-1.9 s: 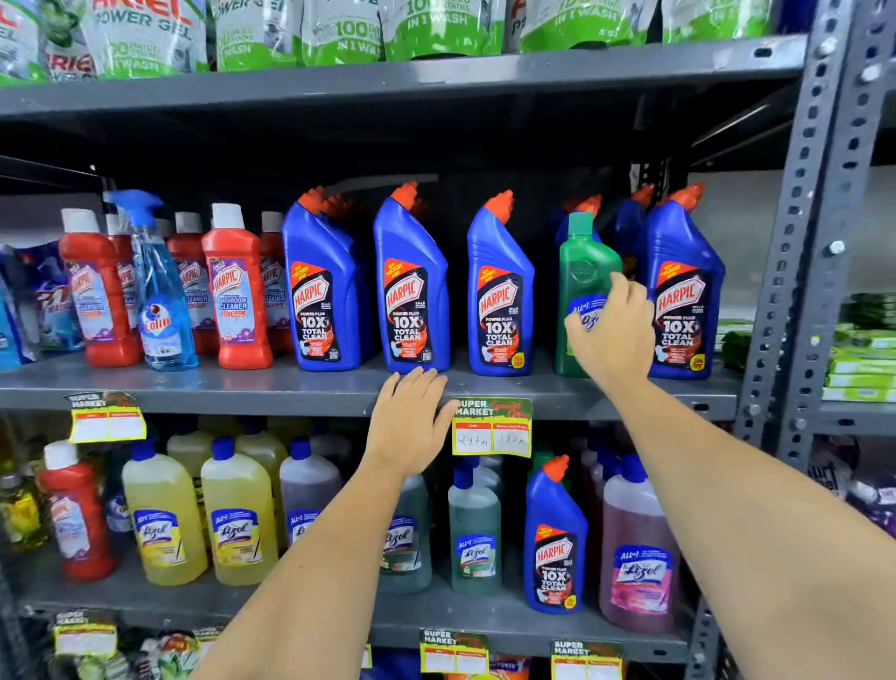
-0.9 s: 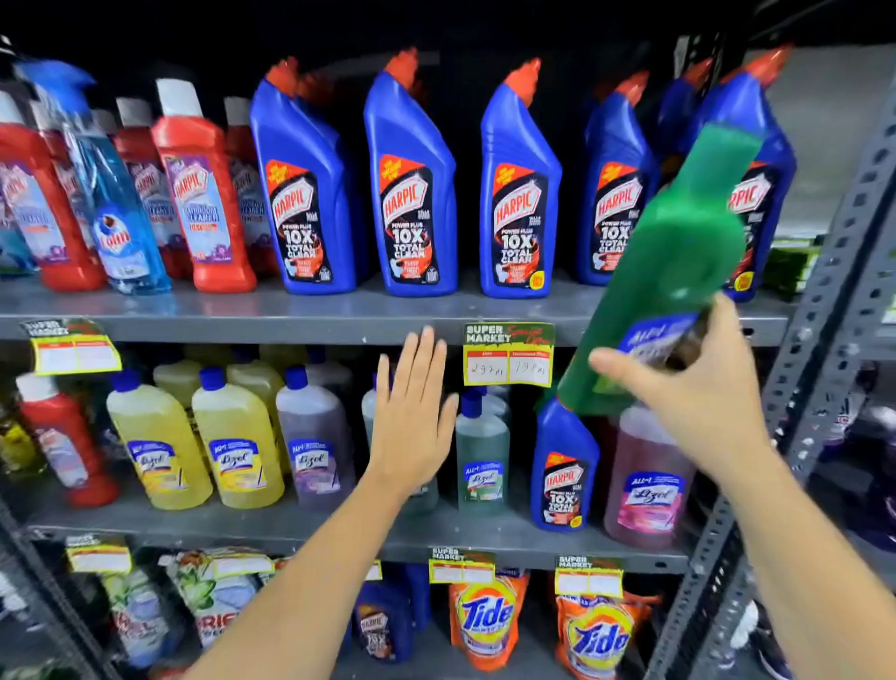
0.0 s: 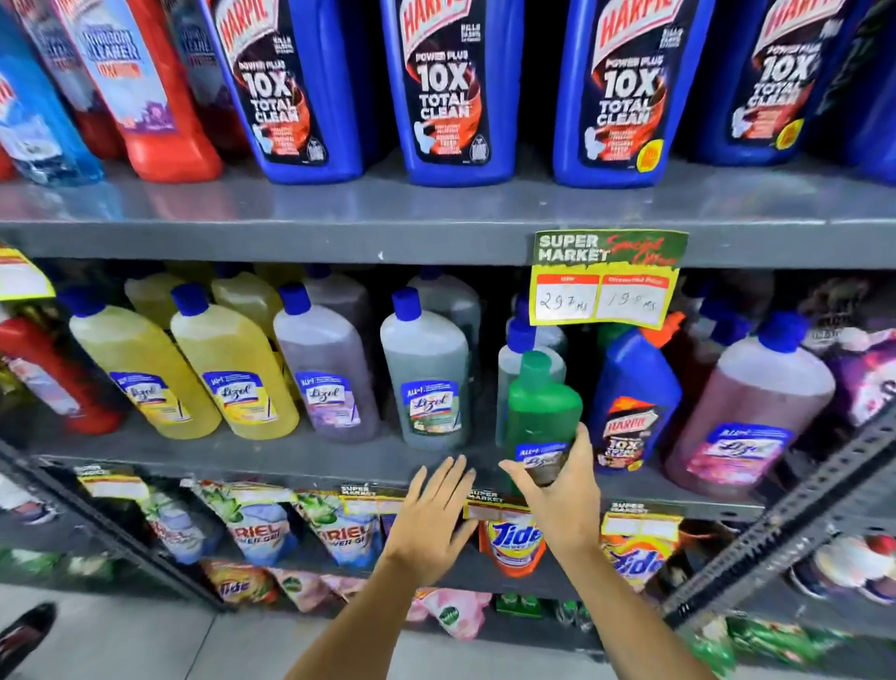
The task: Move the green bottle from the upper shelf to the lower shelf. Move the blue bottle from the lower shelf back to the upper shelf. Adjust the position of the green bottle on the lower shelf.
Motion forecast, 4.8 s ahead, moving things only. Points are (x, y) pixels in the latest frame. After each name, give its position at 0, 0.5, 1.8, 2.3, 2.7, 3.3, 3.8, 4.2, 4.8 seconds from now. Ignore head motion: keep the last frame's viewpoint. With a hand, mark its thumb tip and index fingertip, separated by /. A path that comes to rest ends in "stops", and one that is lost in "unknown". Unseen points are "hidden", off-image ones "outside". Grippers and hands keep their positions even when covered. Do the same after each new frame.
green Lizol bottle: (540, 421) (539, 431) (539, 431) (539, 431) (539, 431) (539, 431) (539, 431) (537, 419) (633, 413)
blue Harpic toilet cleaner bottle: (633, 400) (633, 398) outside outside outside outside (851, 4) stops
left hand: (473, 521)/(469, 476) (469, 515)/(468, 470) (541, 241)/(519, 205) (544, 235)/(520, 200) (545, 236)/(521, 200) (546, 236)/(521, 200) (488, 367)/(465, 310) (480, 508)/(462, 482) (479, 510)/(463, 483)
right hand: (503, 461)/(567, 418) (580, 431)/(666, 416) (791, 88)/outside (736, 145)/outside (719, 135)/outside (721, 137)/(889, 48) (616, 364)/(669, 322) (494, 447)/(581, 398) (582, 440)/(658, 417)

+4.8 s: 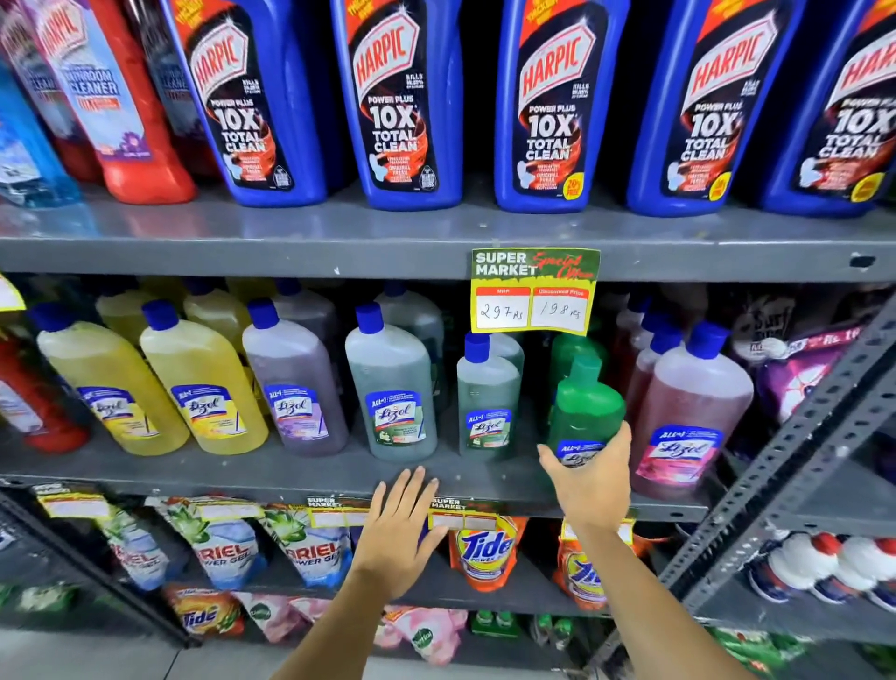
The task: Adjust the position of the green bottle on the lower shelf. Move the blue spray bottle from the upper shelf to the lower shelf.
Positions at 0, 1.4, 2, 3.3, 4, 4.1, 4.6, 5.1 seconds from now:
blue Colin spray bottle: (17, 143) (17, 143) (17, 143) outside outside outside outside outside
left hand: (441, 517)/(429, 494) (422, 503)/(414, 452) outside outside (26, 489)/(58, 469) (34, 503)/(62, 479) (43, 511)/(63, 472) (43, 508)/(64, 471)
right hand: (537, 445)/(606, 423) (550, 472)/(591, 440) (28, 224)/(37, 178) outside outside outside/(21, 401) (60, 446)/(89, 407) (84, 462)/(127, 440)

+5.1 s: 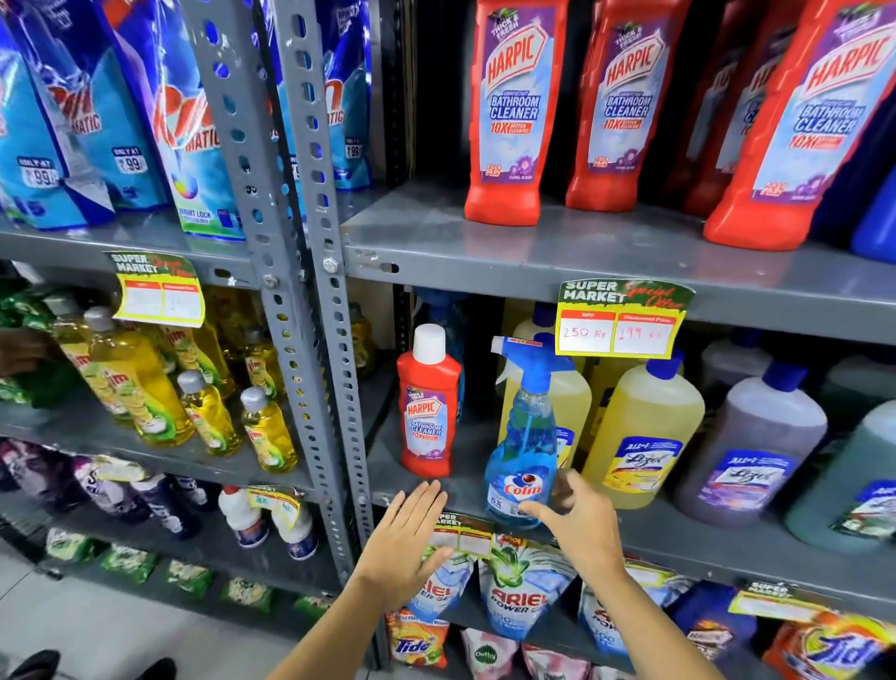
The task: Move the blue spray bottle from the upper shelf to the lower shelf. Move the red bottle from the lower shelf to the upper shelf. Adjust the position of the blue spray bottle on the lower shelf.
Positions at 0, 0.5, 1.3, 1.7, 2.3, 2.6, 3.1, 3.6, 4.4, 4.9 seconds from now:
red Harpic bathroom cleaner bottle: (427, 404) (427, 404) (425, 402) (437, 301) (656, 71) (656, 86) (644, 86) (635, 93) (640, 100) (640, 100)
left hand: (448, 542)/(438, 499) (449, 542)/(440, 495) (449, 543)/(432, 503) (459, 506)/(447, 459) (485, 273)/(479, 248) (484, 268)/(482, 246) (486, 265)/(485, 242) (483, 268)/(480, 246) (456, 358)/(450, 300) (424, 529)/(412, 490)
right hand: (520, 505)/(546, 484) (527, 496)/(568, 465) (413, 419)/(433, 404) (419, 350)/(440, 328) (637, 97)/(649, 67) (617, 180)/(656, 125) (591, 217)/(634, 156) (594, 220)/(621, 158) (776, 206)/(782, 198) (518, 472)/(543, 445)

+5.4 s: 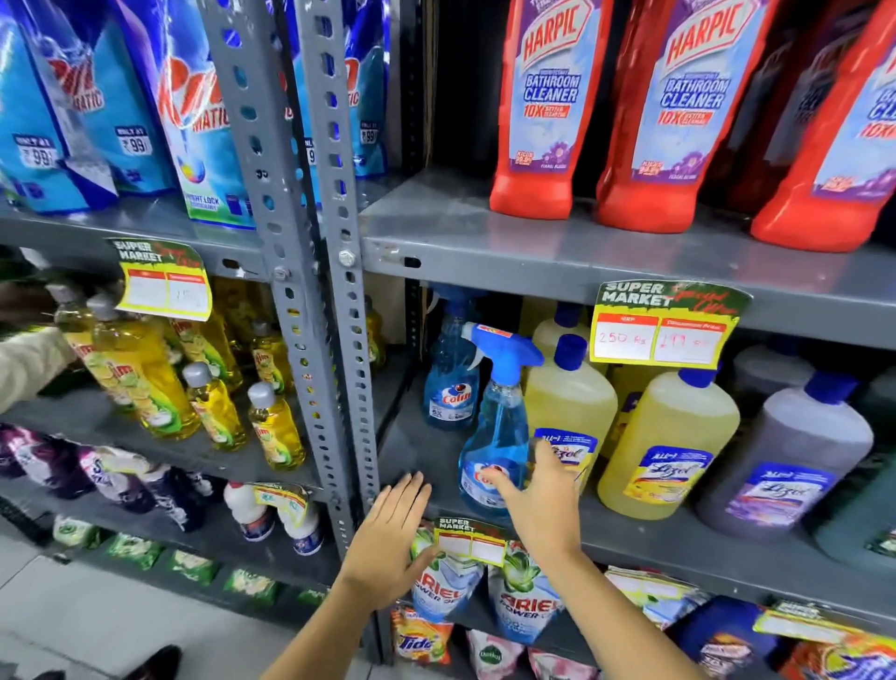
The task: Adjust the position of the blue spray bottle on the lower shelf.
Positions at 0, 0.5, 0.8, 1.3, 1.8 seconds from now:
blue Colin spray bottle: (497, 428) (454, 398) (452, 398) (435, 397) (434, 397)
right hand: (484, 467)/(518, 459) (445, 439)/(474, 412) (441, 431)/(468, 385) (426, 421)/(446, 379) (426, 425)/(450, 375)

